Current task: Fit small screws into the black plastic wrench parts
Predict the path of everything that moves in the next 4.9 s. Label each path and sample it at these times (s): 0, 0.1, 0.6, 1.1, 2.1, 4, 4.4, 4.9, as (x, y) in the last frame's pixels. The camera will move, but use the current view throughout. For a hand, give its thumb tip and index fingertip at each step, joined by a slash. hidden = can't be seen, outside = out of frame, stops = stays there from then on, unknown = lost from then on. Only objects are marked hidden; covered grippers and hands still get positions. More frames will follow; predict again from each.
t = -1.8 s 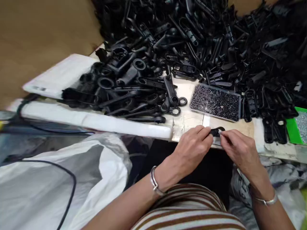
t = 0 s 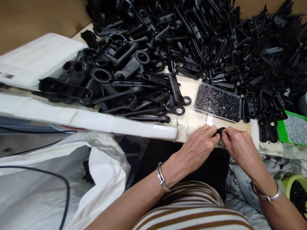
black plastic wrench part: (218, 132) (218, 132) (218, 132) (219, 133) (224, 134) hidden hidden hidden
black plastic wrench part: (176, 88) (176, 88) (176, 88) (176, 88) (176, 88) (171, 82) (227, 134) (222, 131)
left hand: (215, 140)/(214, 144) (214, 139)/(214, 144) (211, 137)/(216, 141) (210, 139)/(214, 143) (211, 143)/(226, 140) (180, 75)/(183, 77) (225, 118)/(239, 127) (222, 139)/(224, 136)
right hand: (225, 133)/(224, 139) (227, 135)/(224, 139) (225, 134)/(223, 140) (231, 139)/(226, 139) (233, 135)/(228, 126) (261, 132)/(269, 121) (227, 139)/(230, 120) (231, 131)/(225, 123)

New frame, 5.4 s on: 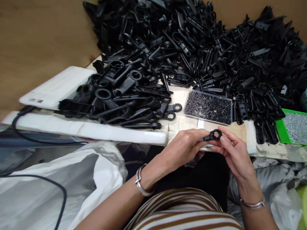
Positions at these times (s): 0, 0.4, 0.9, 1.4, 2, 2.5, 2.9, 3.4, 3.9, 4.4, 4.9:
small screw: hidden hidden hidden hidden hidden hidden (231, 114) (231, 124) (229, 125) (231, 130) (226, 125)
left hand: (209, 141)/(214, 140) (207, 143)/(212, 143) (206, 142)/(213, 141) (204, 140)/(211, 138) (196, 114)/(196, 120) (204, 106)/(205, 112) (210, 104)/(211, 110) (220, 126)/(219, 121) (216, 120)/(219, 123) (193, 106)/(192, 111) (194, 106)/(197, 111)
right hand: (221, 137)/(218, 127) (216, 138)/(216, 127) (217, 142)/(213, 129) (222, 137)/(217, 127) (220, 113)/(218, 115) (224, 110)/(222, 113) (233, 114)/(231, 114) (231, 126)/(230, 124) (228, 127)/(228, 125) (232, 132)/(232, 130) (227, 126)/(226, 124)

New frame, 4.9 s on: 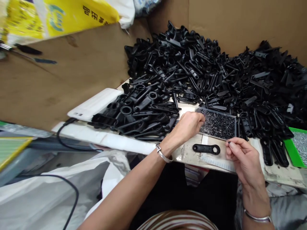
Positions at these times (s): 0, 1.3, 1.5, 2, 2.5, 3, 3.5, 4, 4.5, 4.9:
small screw: (229, 142) (212, 127) (211, 129) (216, 132) (219, 141) (218, 141) (225, 145) (227, 147) (222, 148) (222, 147)
left hand: (199, 122)/(202, 127) (211, 128)/(212, 128) (208, 128)/(211, 129) (216, 132)/(210, 130) (224, 142)/(217, 141) (224, 145)/(216, 142) (223, 146)/(217, 143) (226, 148)/(219, 145) (224, 148)/(218, 146) (223, 148)/(217, 147)
right hand: (230, 143)/(230, 141) (213, 125)/(214, 126) (213, 127)/(212, 126) (221, 134)/(221, 131) (222, 144)/(222, 146) (220, 145)/(220, 146) (227, 147)/(229, 144) (227, 149)/(230, 144) (225, 151)/(224, 147) (224, 151)/(222, 149)

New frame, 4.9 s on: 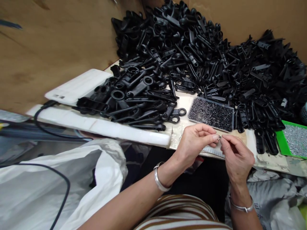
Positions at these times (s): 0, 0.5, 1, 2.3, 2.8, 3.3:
small screw: (220, 136) (220, 136) (219, 143) hidden hidden hidden
left hand: (222, 137)/(216, 135) (220, 139)/(220, 139) (202, 144)/(206, 143) (203, 145)/(209, 143) (198, 143)/(208, 142) (207, 146)/(211, 143)
right hand: (222, 140)/(220, 138) (222, 138)/(219, 140) (223, 145)/(221, 149) (214, 143)/(215, 152) (218, 146)/(211, 148) (215, 147)/(220, 137)

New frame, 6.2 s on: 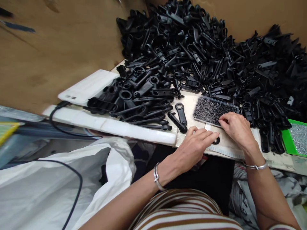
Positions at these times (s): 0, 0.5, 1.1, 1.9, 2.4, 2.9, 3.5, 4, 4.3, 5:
small screw: hidden hidden hidden hidden hidden hidden hidden hidden (228, 116) (221, 124)
left hand: (209, 142)/(217, 137) (220, 124)/(225, 126) (208, 135)/(210, 140) (208, 136)/(212, 133) (208, 134)/(213, 130) (209, 133)/(213, 129) (208, 131)/(212, 126) (208, 132)/(210, 127) (215, 130)/(215, 123) (223, 129)/(216, 122)
right hand: (223, 119)/(219, 123) (222, 125)/(220, 130) (214, 142)/(211, 144) (217, 144)/(217, 151) (219, 144)/(221, 152) (240, 128)/(235, 125) (230, 119)/(228, 122) (232, 117)/(226, 115) (231, 118)/(227, 114) (223, 124)/(222, 120)

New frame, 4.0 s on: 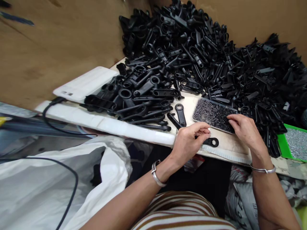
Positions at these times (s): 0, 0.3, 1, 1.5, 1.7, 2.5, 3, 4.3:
small screw: hidden (228, 119) (221, 126) (219, 128) (219, 129) (219, 131) (221, 136) (223, 138)
left hand: (208, 134)/(210, 129) (215, 132)/(215, 125) (223, 132)/(216, 124) (222, 136)/(217, 127) (222, 137)/(218, 127) (215, 136)/(220, 129) (218, 138)/(220, 130) (225, 140)/(218, 131)
right hand: (231, 120)/(226, 118) (230, 121)/(226, 117) (223, 127)/(222, 122) (220, 129)/(219, 125) (221, 130)/(219, 127) (221, 134)/(216, 136) (228, 133)/(223, 135) (224, 140)/(222, 136)

